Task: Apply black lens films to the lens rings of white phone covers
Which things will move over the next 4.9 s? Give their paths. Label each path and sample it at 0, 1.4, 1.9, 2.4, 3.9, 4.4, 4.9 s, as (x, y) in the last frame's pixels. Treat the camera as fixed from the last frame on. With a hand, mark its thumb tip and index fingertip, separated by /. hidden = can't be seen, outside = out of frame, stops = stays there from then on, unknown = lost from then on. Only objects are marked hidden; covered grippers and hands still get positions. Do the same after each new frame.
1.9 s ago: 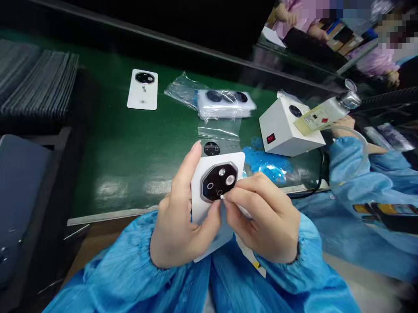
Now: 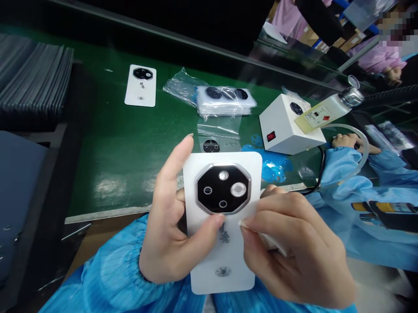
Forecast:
white phone cover with octagonal lens ring: (223, 223) (220, 214) (218, 205) (220, 201) hidden hidden hidden
small white wiping cloth: (256, 233) (249, 217) (240, 209) (238, 209) (254, 211) (240, 202) (247, 204)
left hand: (221, 212)/(196, 129) (227, 212)/(210, 145) (224, 209)/(214, 148) (219, 206)/(220, 152) unknown
right hand: (247, 225)/(249, 233) (231, 203)/(226, 210) (227, 196)/(221, 205) (230, 195)/(223, 207) (238, 198)/(237, 201) (224, 191)/(218, 197) (232, 194)/(226, 200)

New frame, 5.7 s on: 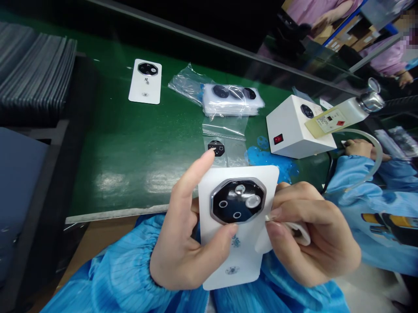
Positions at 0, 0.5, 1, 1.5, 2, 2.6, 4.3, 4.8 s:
white phone cover with octagonal lens ring: (235, 229) (232, 226) (227, 211) (214, 194) (204, 210) (217, 224) hidden hidden
black lens film: (216, 148) (216, 148) (216, 148) (216, 148) (216, 146) (215, 148) (255, 134) (226, 186)
small white wiping cloth: (278, 231) (278, 226) (269, 211) (266, 188) hidden hidden (260, 165) (257, 163)
left hand: (235, 225)/(219, 148) (234, 215)/(211, 143) (231, 205)/(207, 136) (214, 187)/(188, 128) (207, 197)/(177, 140) (220, 211)/(191, 136) unknown
right hand: (270, 218)/(275, 222) (264, 218)/(269, 217) (257, 205)/(262, 201) (258, 176)/(258, 174) (217, 157)/(218, 144) (218, 156)/(218, 143) (253, 156)/(255, 130) (228, 202)/(236, 171)

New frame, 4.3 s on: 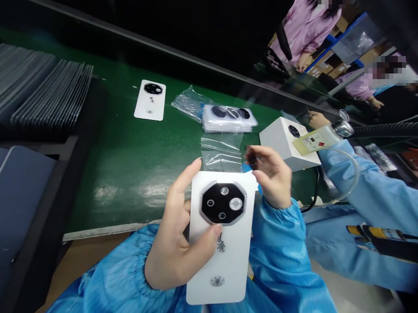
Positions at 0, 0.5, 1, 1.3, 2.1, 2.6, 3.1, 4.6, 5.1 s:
white phone cover with octagonal lens ring: hidden hidden (218, 230) (218, 229) (221, 231) (226, 236) (227, 238) stops
black lens film: (251, 157) (229, 204) (228, 205) (228, 204) (232, 208) (235, 212) (237, 216) (236, 216) (238, 219)
right hand: (249, 174)/(251, 150) (228, 217)/(235, 189) (226, 216)/(233, 189) (226, 216)/(234, 189) (229, 223)/(237, 191) (235, 226)/(240, 195) (237, 227)/(241, 197) (234, 232)/(242, 196) (234, 233)/(243, 201)

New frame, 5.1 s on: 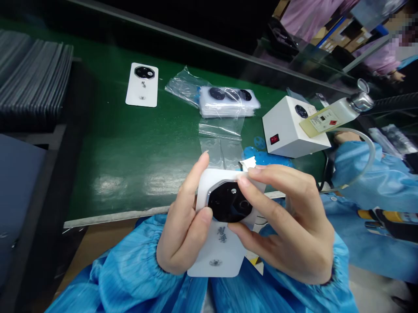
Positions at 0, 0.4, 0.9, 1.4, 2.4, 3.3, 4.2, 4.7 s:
white phone cover with octagonal lens ring: (223, 226) (224, 228) (223, 226) (218, 218) (186, 202) (222, 213) (241, 222) (241, 209)
black lens film: (230, 202) (230, 201) (230, 197) (236, 197) (225, 175) hidden (225, 165) (225, 165)
small white wiping cloth: (249, 163) (251, 164) (252, 163) (251, 164) (254, 162) (249, 165) (286, 207) (262, 215)
left hand: (209, 202)/(205, 155) (208, 203)/(204, 155) (216, 208)/(204, 153) (219, 206)/(215, 155) (185, 180)/(170, 142) (217, 197)/(201, 149) (234, 217)/(221, 155) unknown
right hand: (231, 218)/(239, 184) (230, 217)/(238, 182) (232, 213)/(236, 179) (234, 214)/(239, 180) (224, 178)/(224, 163) (242, 164)/(241, 164) (295, 192)/(304, 192) (242, 204)/(240, 208)

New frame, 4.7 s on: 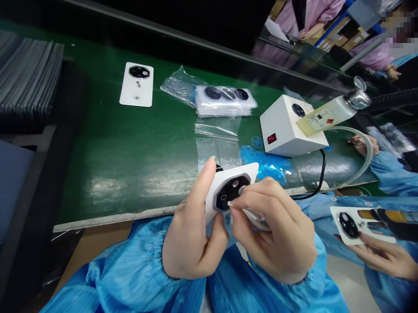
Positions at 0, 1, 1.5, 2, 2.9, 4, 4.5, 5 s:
white phone cover with octagonal lens ring: (232, 211) (233, 188) (227, 225) (228, 241) (219, 244) (181, 211) (188, 229) (185, 219)
small white wiping cloth: (255, 217) (244, 213) (261, 230) (259, 246) (285, 213) hidden (250, 167) (247, 168)
right hand: (235, 205)/(232, 209) (232, 199)/(226, 208) (248, 217)/(247, 225) (253, 234)/(261, 248) (285, 201)/(293, 205) (215, 180)/(216, 166) (217, 177)/(217, 169) unknown

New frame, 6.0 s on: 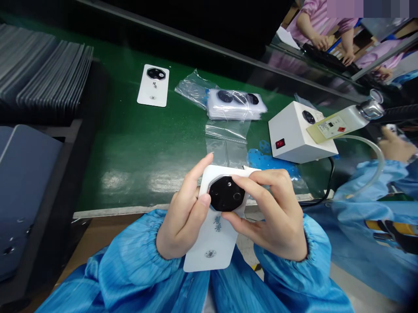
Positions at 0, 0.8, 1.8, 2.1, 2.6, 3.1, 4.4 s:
white phone cover with octagonal lens ring: (217, 219) (217, 221) (230, 228) (229, 228) (231, 230) (234, 231) (318, 276)
black lens film: (227, 194) (225, 197) (237, 201) (236, 198) (237, 195) (238, 197) (307, 220)
left hand: (208, 193)/(208, 155) (207, 197)/(207, 158) (216, 199)/(216, 152) (217, 197)/(213, 150) (227, 202)/(213, 148) (226, 205)/(215, 147) (292, 226)/(260, 143)
right hand: (226, 208)/(233, 180) (223, 211)/(233, 182) (238, 214)/(248, 184) (239, 213)/(245, 183) (242, 211)/(245, 180) (241, 214)/(247, 179) (371, 216)/(366, 174)

